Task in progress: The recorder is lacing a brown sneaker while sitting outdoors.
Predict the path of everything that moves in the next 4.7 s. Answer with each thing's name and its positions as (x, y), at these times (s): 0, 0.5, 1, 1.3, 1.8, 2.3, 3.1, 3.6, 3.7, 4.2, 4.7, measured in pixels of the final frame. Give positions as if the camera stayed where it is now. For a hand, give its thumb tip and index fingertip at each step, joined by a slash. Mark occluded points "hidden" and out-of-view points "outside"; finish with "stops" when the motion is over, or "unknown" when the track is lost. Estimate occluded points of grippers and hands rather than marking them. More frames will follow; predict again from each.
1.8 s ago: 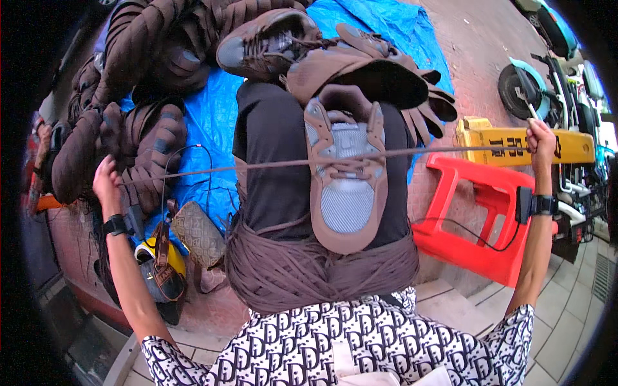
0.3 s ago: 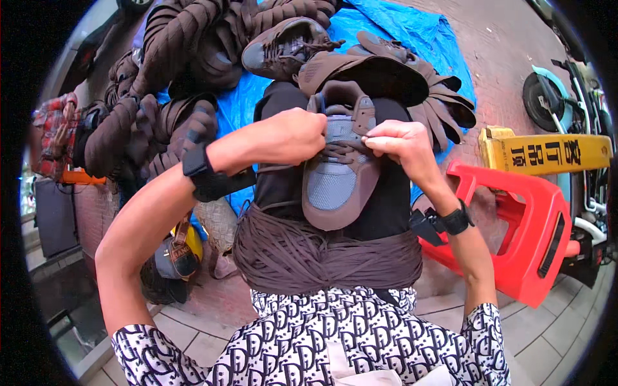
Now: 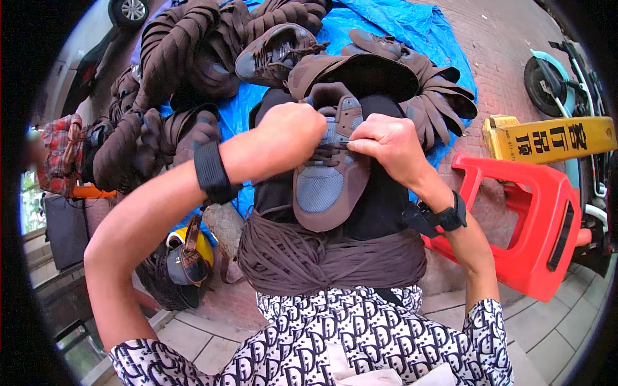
brown shoelace: (328, 152) (343, 151) (338, 158) (331, 149) (315, 150) (323, 139) (356, 155) (341, 145) stops
left hand: (308, 138)/(304, 135) (333, 128)/(338, 128) (340, 142)/(334, 147) (319, 139)/(316, 138) (284, 144)/(278, 155) (116, 167)/(115, 154) (158, 134)/(162, 131) (289, 140)/(296, 128) (308, 152)/(319, 140) (307, 153)/(311, 138) (229, 131)/(239, 133)
right hand: (356, 149)/(358, 142) (360, 138)/(368, 136) (363, 147)/(364, 142) (353, 134)/(343, 117) (311, 174)/(293, 165) (518, 92)/(512, 92) (569, 110)/(563, 105) (537, 58)/(525, 51) (525, 57)/(513, 50) (548, 81)/(539, 76) (550, 87)/(539, 83)

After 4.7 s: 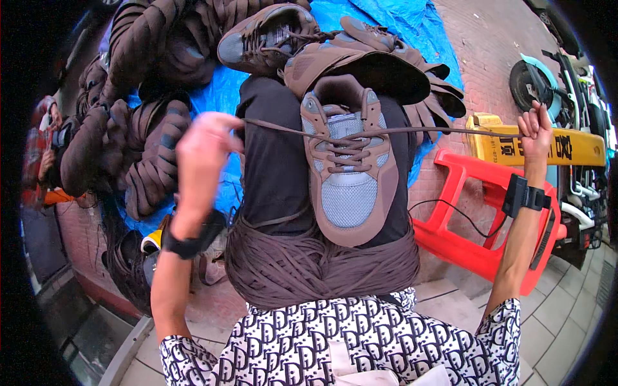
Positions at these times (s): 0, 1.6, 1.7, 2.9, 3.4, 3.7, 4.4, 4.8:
brown shoelace: (347, 146) (347, 139) (347, 140) (337, 153) (330, 162) (333, 149) (333, 151) (344, 150)
left hand: (220, 130)/(229, 131) (143, 135)/(148, 126) (142, 137)/(147, 127) (308, 135)/(309, 128) (313, 148)/(323, 119) (305, 130)/(305, 121) (331, 137)/(330, 129) (329, 147)/(330, 140)
right hand: (545, 107)/(536, 102) (528, 112)/(521, 108) (527, 112)/(520, 108) (348, 145)/(346, 146) (343, 155)/(342, 153) (359, 119)/(351, 108) (339, 103)/(341, 96) (337, 107)/(341, 102)

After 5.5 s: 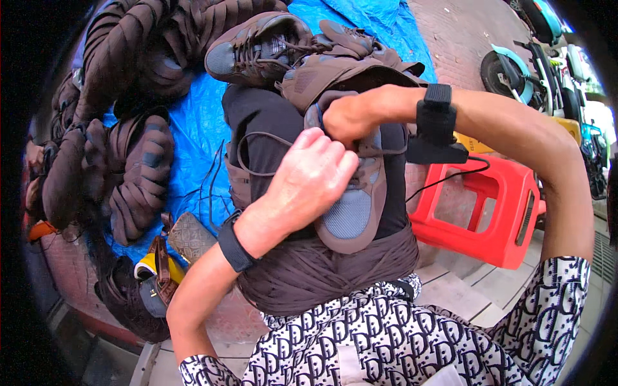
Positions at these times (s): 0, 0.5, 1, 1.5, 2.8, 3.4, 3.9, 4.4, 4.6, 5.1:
brown and grey sneaker upper: (351, 170) (366, 178) (333, 180) (338, 169) (341, 168) (339, 167) (336, 156) (335, 151) (332, 151) (328, 145)
brown shoelace: (361, 162) (369, 167) (337, 164) (339, 155) (348, 155) (344, 154) (340, 148) (341, 139) (338, 139) (333, 134)
left hand: (341, 173)/(342, 168) (348, 181)/(356, 165) (321, 157)/(325, 148) (310, 133)/(314, 126) (325, 142)/(334, 134) (321, 138)/(320, 132) (319, 133)/(320, 128) (323, 128)/(326, 120) (316, 124)/(319, 120) (308, 121)/(310, 113)
right hand: (346, 153)/(342, 144) (357, 155)/(354, 156) (342, 144)/(331, 139) (346, 119)/(332, 112) (338, 114)/(333, 112) (340, 125)/(324, 118) (328, 115)/(306, 104) (325, 105)/(301, 95) (320, 101)/(295, 89) (341, 99)/(322, 85)

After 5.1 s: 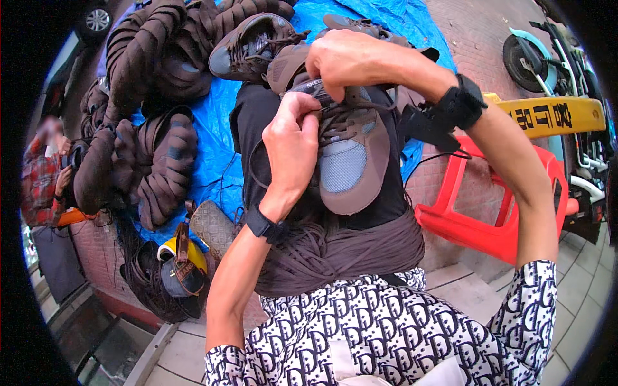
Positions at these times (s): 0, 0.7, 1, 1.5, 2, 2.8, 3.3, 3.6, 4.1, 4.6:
brown and grey sneaker upper: (350, 137) (352, 135) (348, 133) (348, 133) (341, 134) (325, 139) (323, 137) (318, 137) (315, 137) (302, 126)
brown shoelace: (338, 124) (342, 126) (340, 120) (339, 120) (331, 122) (314, 128) (311, 128) (307, 127) (302, 126) (287, 116)
left hand: (312, 112)/(313, 105) (326, 117)/(323, 110) (316, 113)/(314, 111) (324, 109)/(322, 105) (309, 95)/(287, 54) (299, 109)/(304, 79) (298, 110)/(302, 81) (292, 105)/(295, 77) (292, 105)/(292, 78) (275, 96)/(273, 72)
right hand: (344, 89)/(326, 77) (341, 91)/(324, 79) (336, 90)/(321, 79) (334, 89)/(319, 76) (322, 93)/(308, 78) (332, 103)/(323, 88) (326, 106)/(318, 89) (321, 107)/(314, 88) (311, 101)/(305, 85) (298, 90)/(289, 77)

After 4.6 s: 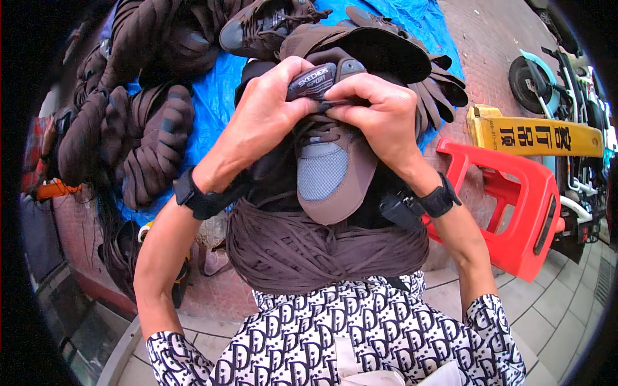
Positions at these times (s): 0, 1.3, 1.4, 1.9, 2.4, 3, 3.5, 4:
brown and grey sneaker upper: (334, 140) (336, 132) (338, 131) (344, 137) (345, 134) (344, 130) (343, 128) (340, 124)
brown shoelace: (323, 128) (325, 115) (325, 118) (331, 123) (331, 120) stops
left hand: (309, 102)/(311, 75) (313, 91)/(319, 67) (312, 91)/(319, 67) (317, 100)/(317, 73) (321, 92)/(323, 74) (327, 80)/(337, 69) (322, 73)/(334, 66) (322, 67)/(330, 57)
right hand: (338, 104)/(333, 89) (334, 96)/(338, 86) (331, 96)/(336, 86) (355, 106)/(350, 94) (339, 102)/(351, 97) (353, 109)/(369, 91) (348, 93)/(348, 85) (349, 79)/(346, 78)

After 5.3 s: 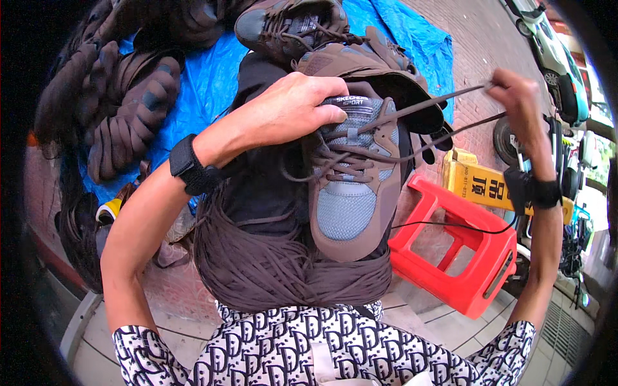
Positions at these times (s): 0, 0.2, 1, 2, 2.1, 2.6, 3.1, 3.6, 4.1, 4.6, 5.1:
brown shoelace: (350, 156) (341, 150) (341, 156) (343, 163) (345, 164) (345, 161) (347, 167) (352, 166) (348, 162) (360, 169) (362, 169)
left hand: (338, 115)/(341, 99) (340, 114)/(339, 98) (366, 122)/(355, 107) (367, 129)/(366, 125) (368, 129)/(367, 125) (362, 122)/(371, 120) (372, 144)/(366, 135) (371, 140)/(364, 139) (346, 112)/(339, 109) (348, 133)/(346, 119) (354, 143)/(338, 127)
right hand: (489, 84)/(499, 85) (492, 84)/(497, 84) (397, 134)/(399, 125) (382, 149)/(385, 147) (384, 152)/(386, 145) (388, 149)/(396, 120) (390, 148)/(406, 132) (390, 150)/(407, 127) (365, 145)/(373, 132) (370, 121)/(362, 122) (379, 162)/(383, 149)

